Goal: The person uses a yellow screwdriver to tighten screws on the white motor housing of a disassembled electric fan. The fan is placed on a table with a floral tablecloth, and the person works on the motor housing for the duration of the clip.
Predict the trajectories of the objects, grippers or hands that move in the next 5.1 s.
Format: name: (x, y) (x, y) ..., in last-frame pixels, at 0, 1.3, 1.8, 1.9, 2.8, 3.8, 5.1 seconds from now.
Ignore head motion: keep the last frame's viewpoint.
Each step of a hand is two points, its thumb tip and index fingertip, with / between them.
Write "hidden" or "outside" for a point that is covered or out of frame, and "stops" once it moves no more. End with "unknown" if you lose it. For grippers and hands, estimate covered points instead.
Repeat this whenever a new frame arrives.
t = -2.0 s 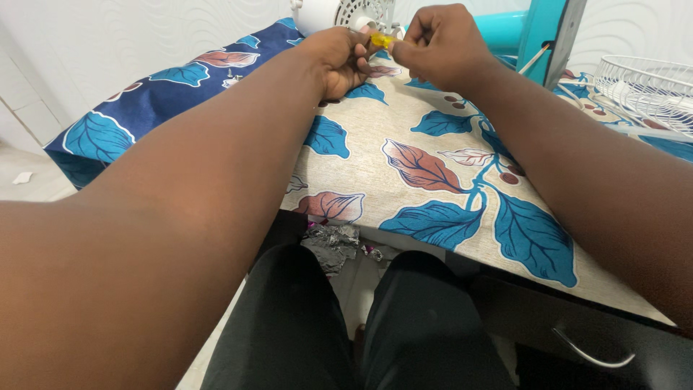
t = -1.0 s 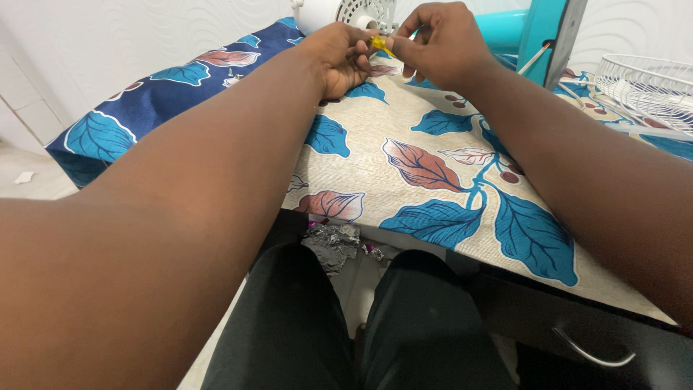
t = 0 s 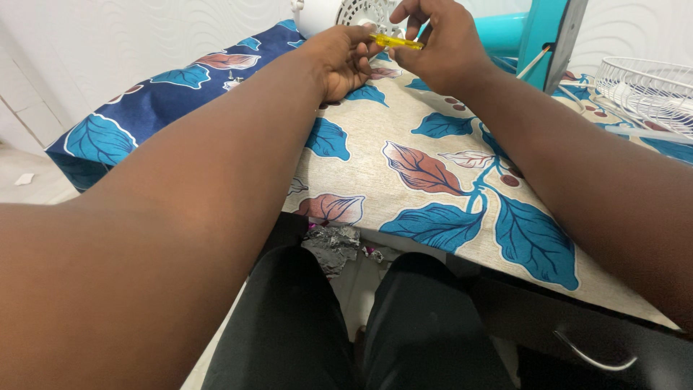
yellow screwdriver: (390, 41) (388, 40) (393, 34) (393, 34) (390, 27) (387, 32) (385, 30)
left hand: (368, 29)/(377, 41) (365, 32)/(376, 38) (364, 33)/(376, 40) (364, 31)/(376, 39) (330, 18)/(322, 18) (337, 24)/(324, 24) (348, 34)/(323, 20)
right hand: (395, 57)/(400, 23) (385, 52)/(395, 26) (392, 47)/(394, 28) (396, 44)/(392, 34) (396, 38)/(389, 18) (383, 39)/(384, 20) (377, 31)/(383, 20)

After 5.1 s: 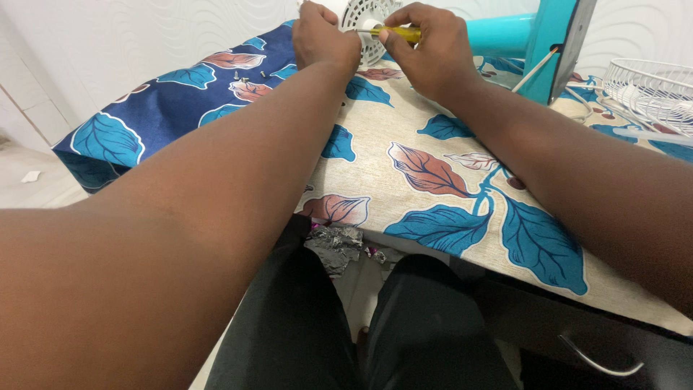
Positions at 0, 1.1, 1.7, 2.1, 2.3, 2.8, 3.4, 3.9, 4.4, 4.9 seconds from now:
yellow screwdriver: (392, 32) (393, 38) (407, 21) (399, 20) (400, 21) (397, 21) (403, 22) (395, 23) stops
right hand: (384, 33)/(390, 22) (388, 38)/(393, 28) (402, 18)/(407, 18) (409, 9)/(411, 9) (405, 24)/(407, 11) (404, 12)/(411, 13) (406, 29)/(424, 11) (403, 15)/(409, 11) stops

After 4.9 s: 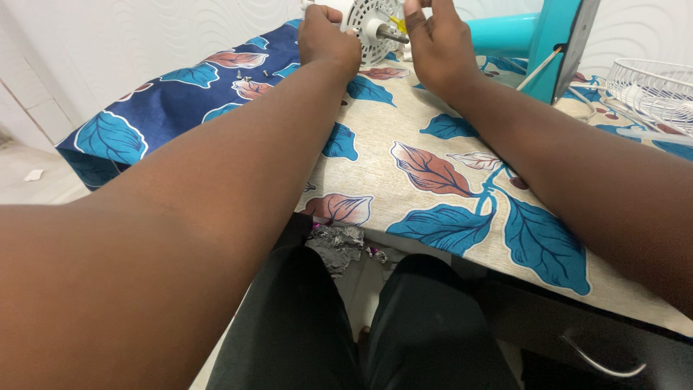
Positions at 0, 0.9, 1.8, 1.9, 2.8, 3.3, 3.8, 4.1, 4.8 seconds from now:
yellow screwdriver: (400, 23) (393, 27) (391, 36) (388, 34) (369, 28) (361, 28) (367, 26) (375, 19) (357, 20)
right hand: (408, 15)/(416, 4) (399, 28)/(401, 22) (381, 33)/(385, 24) (376, 38)/(383, 27) (357, 40)/(359, 22) (371, 26)/(362, 23) (360, 40)/(362, 18) (379, 28)/(375, 14) (352, 33)/(355, 10)

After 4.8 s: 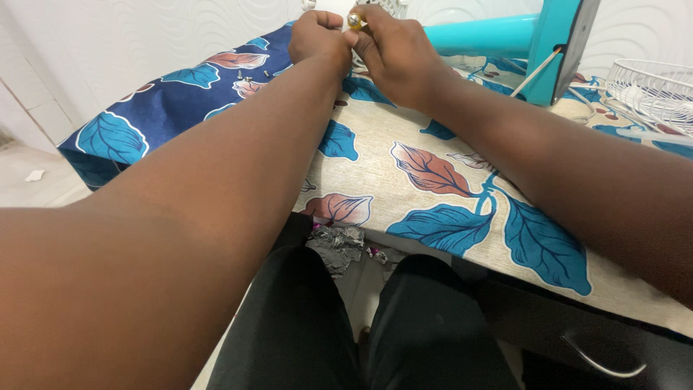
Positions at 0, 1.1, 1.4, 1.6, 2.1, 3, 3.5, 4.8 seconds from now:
yellow screwdriver: (355, 23) (358, 8) (334, 9) (319, 7) (323, 6) (320, 6) (326, 4) (325, 4)
left hand: (350, 37)/(336, 26) (368, 15)/(347, 4) outside/(336, 3) outside/(332, 8) outside/(335, 21) outside/(331, 15) outside/(336, 12) outside/(332, 10)
right hand: (350, 35)/(353, 13) (380, 26)/(357, 4) (372, 36)/(357, 28) (382, 46)/(386, 19) (387, 47)/(395, 30) (385, 50)/(395, 27) (375, 64)/(378, 39) (371, 69)/(373, 43)

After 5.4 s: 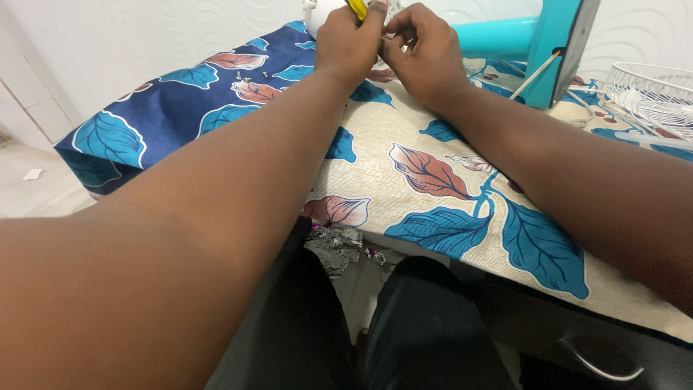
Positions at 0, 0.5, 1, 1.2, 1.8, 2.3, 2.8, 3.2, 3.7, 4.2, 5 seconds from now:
yellow screwdriver: (360, 10) (373, 25) (390, 22) (407, 33) (407, 35) (405, 32) (405, 33) (404, 32) (404, 33) (407, 32) (422, 31)
small metal screw: hidden hidden hidden hidden hidden (260, 44) (236, 72) hidden hidden hidden hidden
left hand: (379, 3)/(372, 29) outside/(358, 4) (345, 47)/(324, 45) (358, 65)/(327, 51) (346, 67)/(328, 54) (251, 33)/(255, 34) (235, 64)/(240, 58) (251, 58)/(238, 53) (264, 81)/(255, 66) (241, 69)/(236, 62) (365, 35)/(328, 10)
right hand: (383, 40)/(391, 28) (379, 52)/(383, 21) (385, 55)/(387, 20) (381, 52)/(389, 37) (381, 54)/(390, 43) (378, 52)/(385, 42) (379, 52)/(386, 40) (377, 52)/(385, 41) (378, 54)/(386, 41) (379, 52)/(389, 40) (391, 39)/(398, 33)

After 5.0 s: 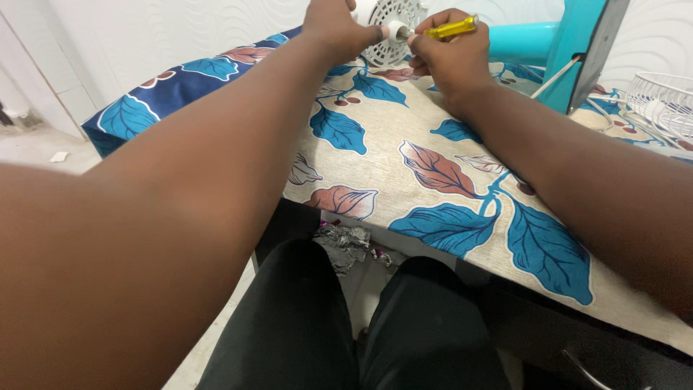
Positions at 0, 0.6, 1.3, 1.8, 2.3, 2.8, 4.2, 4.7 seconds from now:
yellow screwdriver: (444, 30) (447, 22) (428, 21) (428, 21) (425, 24) (429, 26) (419, 37) (450, 34)
left hand: (385, 33)/(350, 7) (376, 31)/(353, 12) (375, 29)/(352, 4) (375, 27)/(378, 7) (376, 32)/(386, 11) (378, 31)/(388, 14) (375, 36)/(392, 17) (378, 33)/(380, 16)
right hand: (412, 38)/(419, 32) (431, 17)/(438, 16) (431, 20)/(437, 22) (432, 24)/(437, 20) (432, 27)/(431, 22) (429, 35)/(432, 22) (426, 40)/(421, 35) (460, 37)/(456, 30)

